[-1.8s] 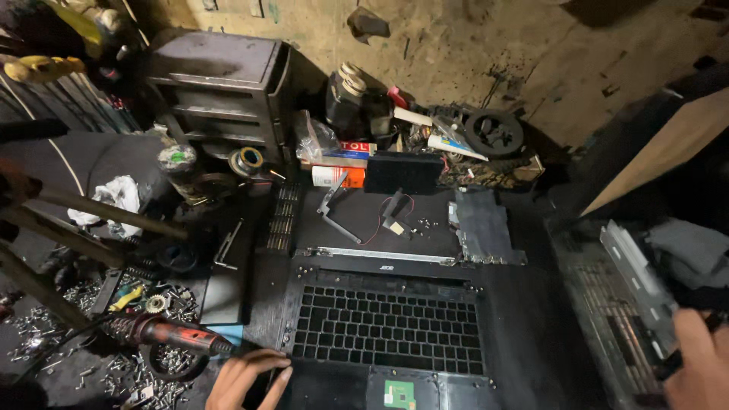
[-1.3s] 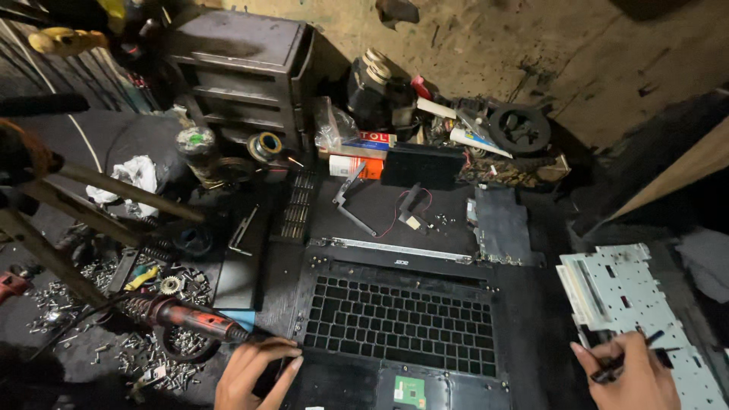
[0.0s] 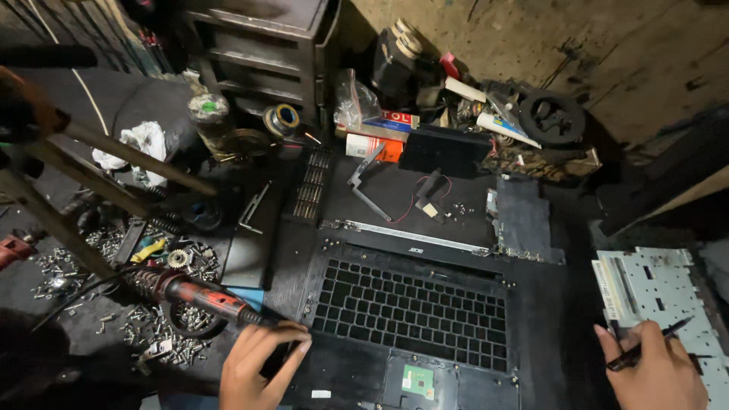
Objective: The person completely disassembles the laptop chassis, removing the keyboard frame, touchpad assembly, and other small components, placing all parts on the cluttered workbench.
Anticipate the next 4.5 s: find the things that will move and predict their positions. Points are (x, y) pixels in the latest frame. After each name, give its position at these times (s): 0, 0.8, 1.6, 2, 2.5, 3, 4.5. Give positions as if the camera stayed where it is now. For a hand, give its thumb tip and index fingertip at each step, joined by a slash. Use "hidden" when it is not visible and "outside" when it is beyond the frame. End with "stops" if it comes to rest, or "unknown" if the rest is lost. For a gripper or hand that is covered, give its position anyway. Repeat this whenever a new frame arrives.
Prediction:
black precision screwdriver: (648, 344) (651, 357) outside (484, 406) (481, 390) stops
right hand: (602, 337)/(633, 347) (600, 352)/(629, 349) outside/(499, 380) outside (454, 374)/(448, 393) (448, 375)/(444, 389) (447, 378)/(444, 391)

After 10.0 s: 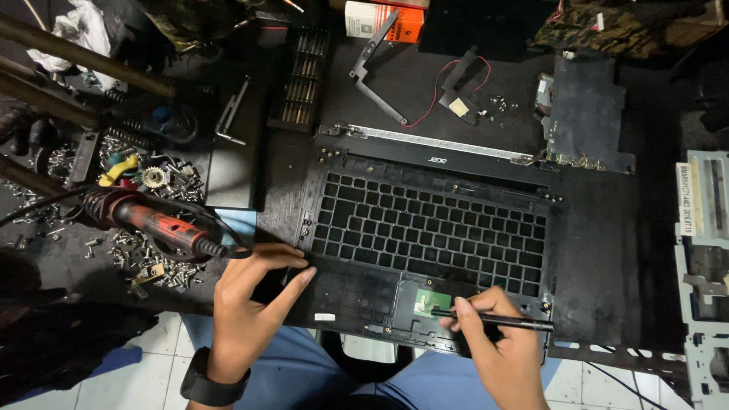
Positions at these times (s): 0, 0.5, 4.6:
black laptop keyboard frame with touchpad: (427, 252) (427, 252) (563, 236)
left hand: (311, 272)/(303, 267) (310, 273)/(304, 268) (320, 292)/(310, 264)
right hand: (462, 303)/(460, 324) (466, 301)/(464, 323) outside

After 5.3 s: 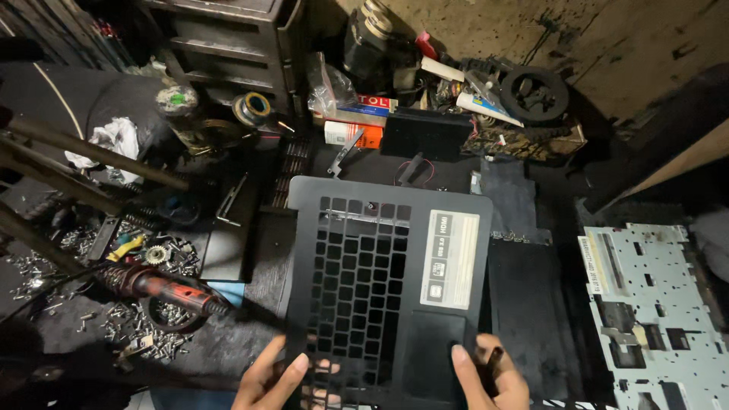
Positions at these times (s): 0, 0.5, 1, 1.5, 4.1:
black precision screwdriver: (494, 359) (476, 379) (513, 358) (512, 357) hidden
black laptop keyboard frame with touchpad: (385, 302) (376, 300) (402, 313) (401, 315) (396, 304)
left hand: (305, 358)/(317, 339) (302, 354)/(312, 339) (319, 371)/(328, 349) (317, 375)/(324, 347) outside/(382, 380)
right hand: (456, 346)/(461, 357) (441, 358)/(448, 342) (471, 341)/(485, 360) (474, 337)/(487, 368) (528, 398)/(511, 386)

